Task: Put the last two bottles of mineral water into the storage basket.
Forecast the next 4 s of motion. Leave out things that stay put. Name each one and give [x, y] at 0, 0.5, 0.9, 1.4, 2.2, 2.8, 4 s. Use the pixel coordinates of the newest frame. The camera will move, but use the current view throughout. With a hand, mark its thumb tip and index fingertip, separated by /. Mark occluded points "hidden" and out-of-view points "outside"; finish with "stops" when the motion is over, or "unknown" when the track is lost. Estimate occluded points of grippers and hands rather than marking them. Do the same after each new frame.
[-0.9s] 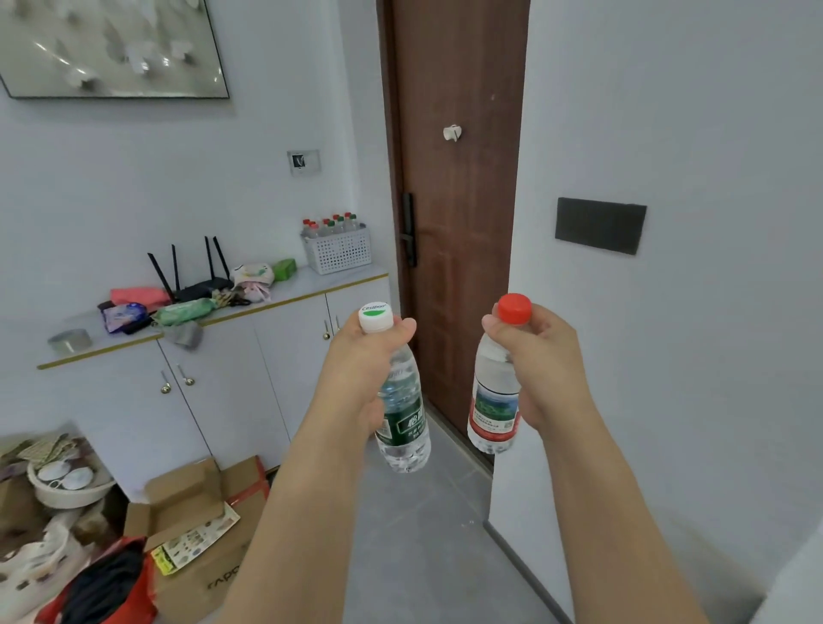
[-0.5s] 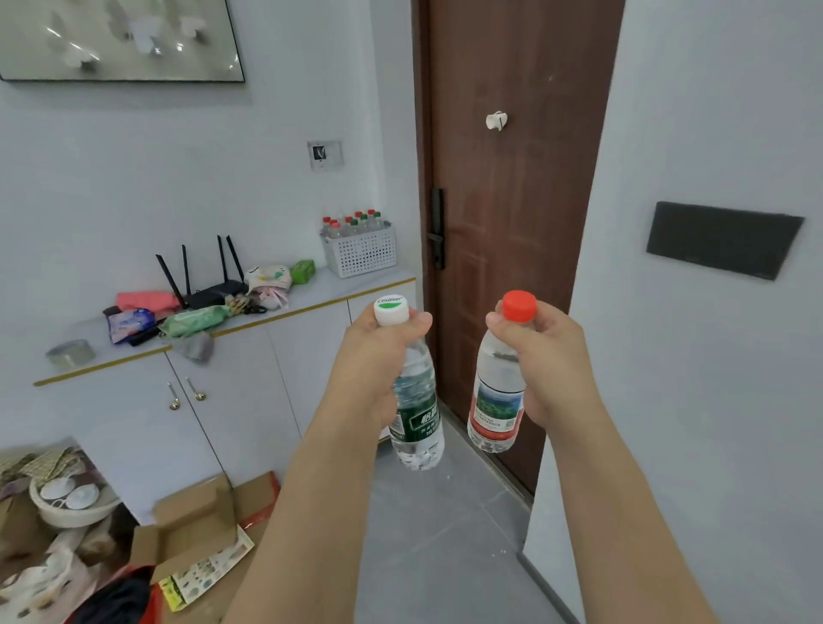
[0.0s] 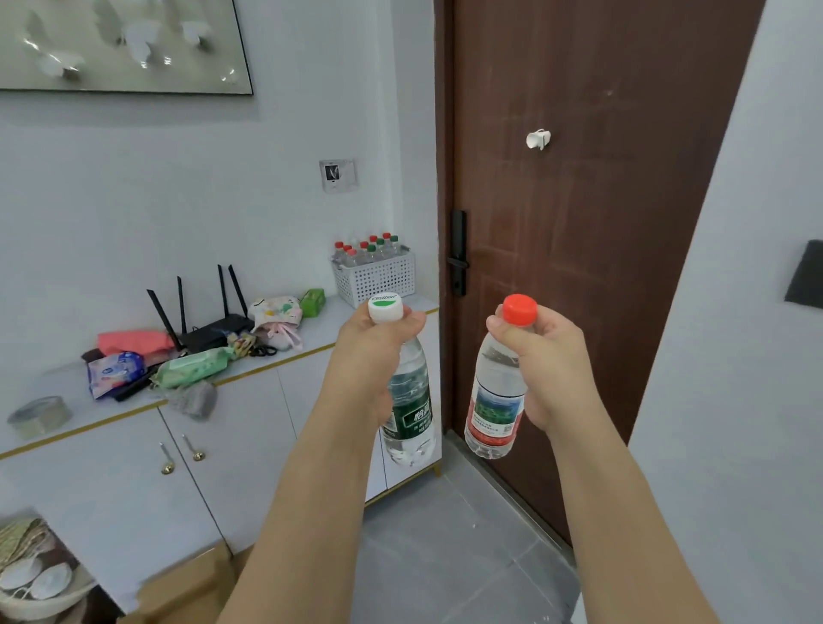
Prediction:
white-capped water bottle with green label: [404, 385] [393, 311] [397, 270] [382, 247] [387, 214] [386, 234] [387, 253]
red-capped water bottle with red label: [499, 381] [450, 304] [442, 265] [416, 239] [409, 215] [402, 234] [402, 251]
left hand: [427, 315]/[412, 312] [407, 265]/[397, 264] [404, 235]/[398, 235] [386, 220]/[383, 221] [387, 197]/[383, 197] [390, 216]/[386, 220] [389, 247]/[383, 246]
right hand: [488, 316]/[494, 312] [443, 262]/[447, 260] [436, 235]/[439, 231] [412, 217]/[415, 214] [405, 200]/[407, 199] [395, 220]/[396, 220] [395, 247]/[395, 246]

